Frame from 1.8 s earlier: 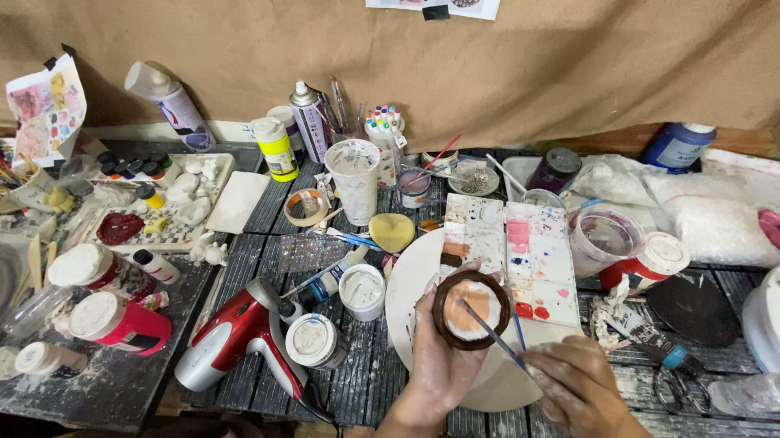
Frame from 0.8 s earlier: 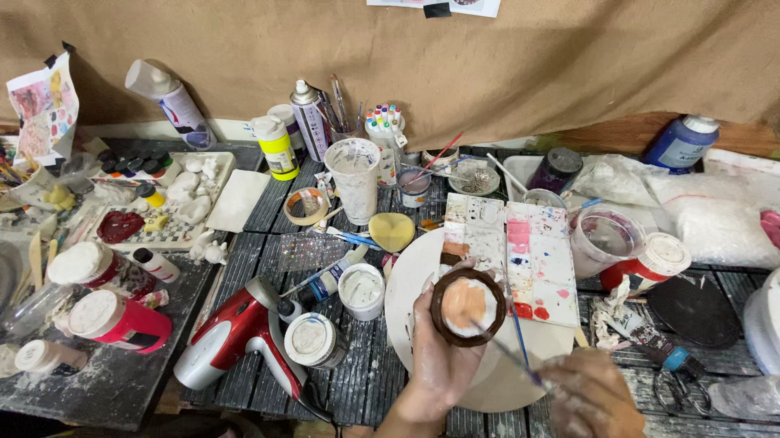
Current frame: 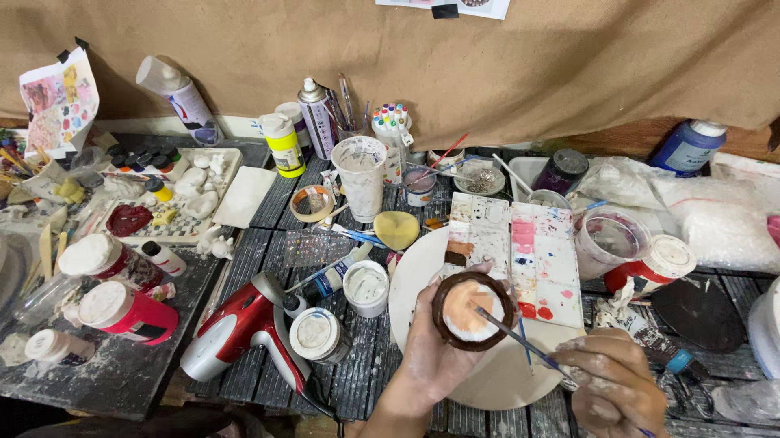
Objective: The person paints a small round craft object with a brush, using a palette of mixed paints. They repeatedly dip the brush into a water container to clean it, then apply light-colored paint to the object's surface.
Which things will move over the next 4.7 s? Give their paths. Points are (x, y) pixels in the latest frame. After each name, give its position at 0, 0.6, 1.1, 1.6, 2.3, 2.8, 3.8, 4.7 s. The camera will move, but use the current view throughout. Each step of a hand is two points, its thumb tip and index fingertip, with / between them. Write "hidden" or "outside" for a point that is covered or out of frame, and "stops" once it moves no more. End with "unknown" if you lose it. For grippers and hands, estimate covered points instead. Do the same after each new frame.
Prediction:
small round craft piece with brown rim and peach center: (472, 311) (481, 315) (483, 316) (480, 314) (478, 314) (475, 308) (465, 306) (423, 291)
paint-stained dark blue paintbrush: (558, 369) (597, 340) (572, 342) (572, 343) (570, 346) (577, 350) (588, 356) (646, 357)
left hand: (434, 281)/(489, 270) (447, 283)/(501, 275) (449, 282)/(501, 276) (447, 282)/(500, 275) (438, 287)/(489, 272) (430, 289)/(475, 264) (421, 297)/(456, 262) (384, 285)/(413, 250)
right hand: (583, 389)/(590, 376) (611, 328)/(586, 332) (553, 343)/(553, 334) (555, 345)/(556, 334) (580, 346)/(569, 335) (600, 347)/(583, 341) (616, 347)/(593, 343) (679, 343)/(646, 347)

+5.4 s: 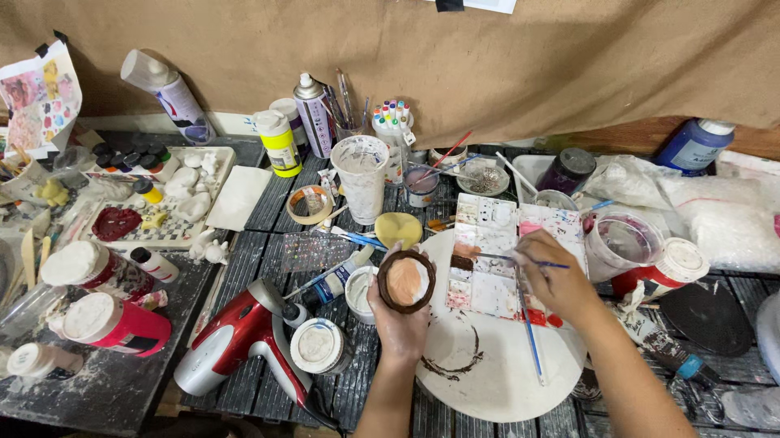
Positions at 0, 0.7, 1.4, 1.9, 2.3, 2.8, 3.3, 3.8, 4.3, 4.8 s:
paint-stained dark blue paintbrush: (518, 259) (512, 250) (534, 233) (541, 224) (527, 251) (523, 254) (513, 256) (517, 251) (512, 247) (555, 241)
right hand: (519, 262)/(514, 254) (510, 252)/(509, 248) (542, 226)/(540, 233) (551, 215)/(546, 231) (531, 245)/(528, 247) (518, 256)/(515, 253) (518, 257)/(512, 252) (521, 248)/(517, 247) (520, 248)/(515, 245) (573, 224)/(562, 232)

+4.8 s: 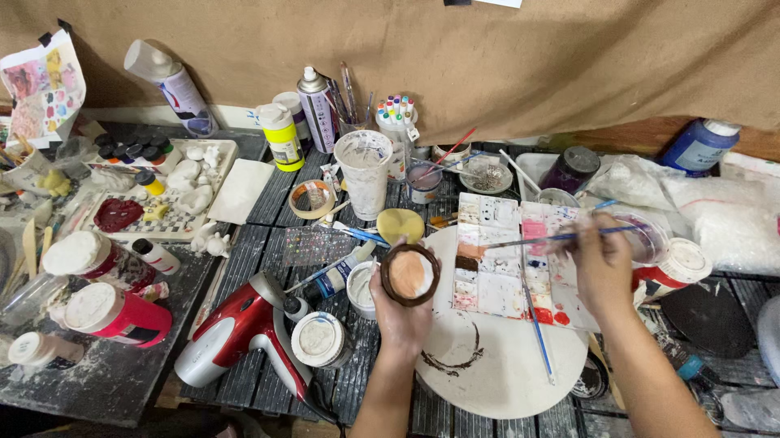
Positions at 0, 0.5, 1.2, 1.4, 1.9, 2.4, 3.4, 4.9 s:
small round craft piece with brown rim and peach center: (409, 275) (461, 298) (467, 308) (469, 310) (463, 310) (465, 309) (459, 305) (467, 299)
paint-stained dark blue paintbrush: (561, 237) (557, 358) (550, 374) (543, 374) (529, 374) (533, 371) (545, 385) (544, 372)
left hand: (375, 263)/(404, 238) (419, 284)/(457, 258) (426, 293)/(463, 266) (426, 294)/(466, 266) (421, 295)/(458, 265) (423, 294)/(461, 265) (419, 295)/(451, 265) (427, 281)/(468, 258)
right hand: (579, 221)/(568, 229) (558, 353)/(553, 348) (553, 378)/(553, 367) (547, 376)/(541, 360) (534, 378)/(531, 364) (536, 379)/(538, 361) (542, 383)/(548, 375) (539, 389)/(540, 373)

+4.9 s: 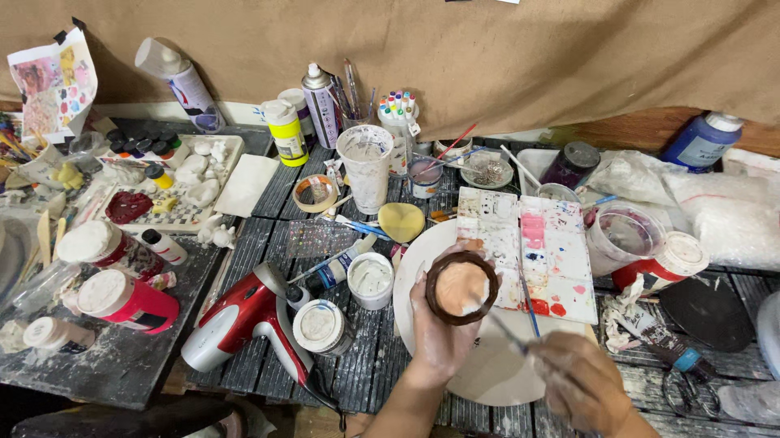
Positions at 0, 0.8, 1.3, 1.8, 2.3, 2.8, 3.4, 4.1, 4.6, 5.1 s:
small round craft piece with brown rim and peach center: (462, 288) (415, 259) stops
paint-stained dark blue paintbrush: (536, 359) (514, 247) (517, 242) (528, 222) (543, 215) (522, 244) (514, 238) (510, 243) (507, 240) (514, 234)
left hand: (422, 271)/(462, 248) (387, 245)/(415, 226) stops
right hand: (532, 376)/(532, 360) (519, 250)/(514, 242) (514, 248)/(507, 240) (533, 225)/(525, 218) (547, 206)/(541, 219) (519, 246)/(513, 239) (520, 241)/(513, 237) (518, 241)/(510, 243) (516, 246)/(509, 238) (515, 239)/(511, 234)

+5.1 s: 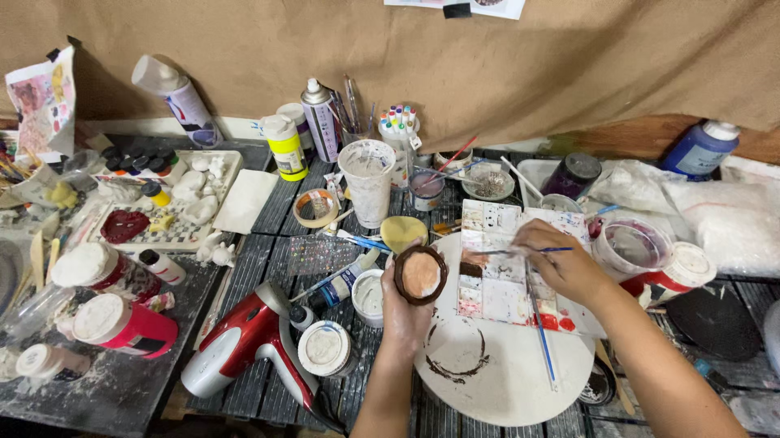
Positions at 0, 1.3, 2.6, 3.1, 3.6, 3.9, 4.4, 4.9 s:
small round craft piece with brown rim and peach center: (420, 275) (417, 276) (475, 315) stops
paint-stained dark blue paintbrush: (519, 251) (541, 257) (581, 328) (574, 367) (524, 395) (523, 393) (559, 370) (565, 351)
left hand: (391, 263)/(418, 243) (387, 262)/(416, 242) (433, 294)/(476, 272) stops
right hand: (521, 255)/(516, 250) (538, 252)/(536, 251) (600, 318)/(581, 328) (571, 362)/(561, 342) (532, 402)/(536, 387) (531, 402)/(529, 382) (561, 362)/(555, 355) (574, 355)/(559, 341)

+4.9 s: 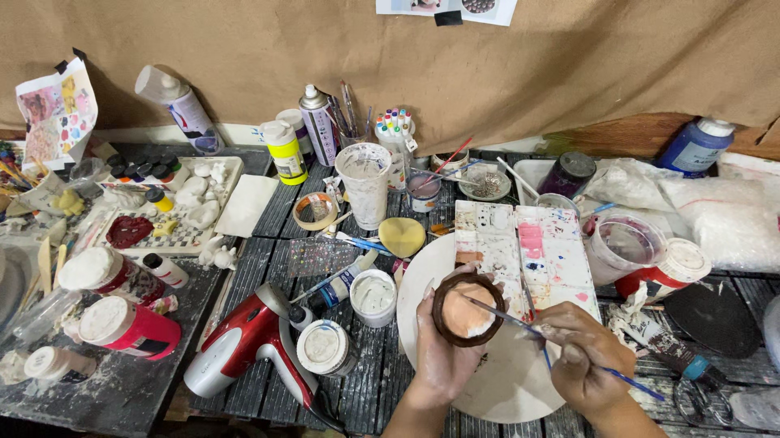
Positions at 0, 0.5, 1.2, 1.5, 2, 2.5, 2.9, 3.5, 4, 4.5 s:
paint-stained dark blue paintbrush: (558, 344) (552, 356) (563, 356) (547, 358) (563, 359) (512, 392) (540, 370) (544, 378) (545, 369) (529, 378)
left hand: (426, 288)/(470, 270) (429, 290)/(471, 270) (426, 296)/(461, 269) (429, 295)/(463, 270) (429, 297)/(462, 270) (423, 297)/(455, 270) (425, 294)/(459, 270) (424, 290)/(460, 269) (431, 289)/(473, 274) (436, 291)/(484, 283)
right hand: (567, 348)/(553, 335) (568, 357)/(551, 341) (583, 357)/(562, 345) (566, 361)/(543, 347) (582, 355)/(558, 342) (525, 396)/(526, 381) (536, 365)/(532, 353) (545, 385)/(547, 382) (530, 371)/(533, 361) (525, 393)/(528, 369)

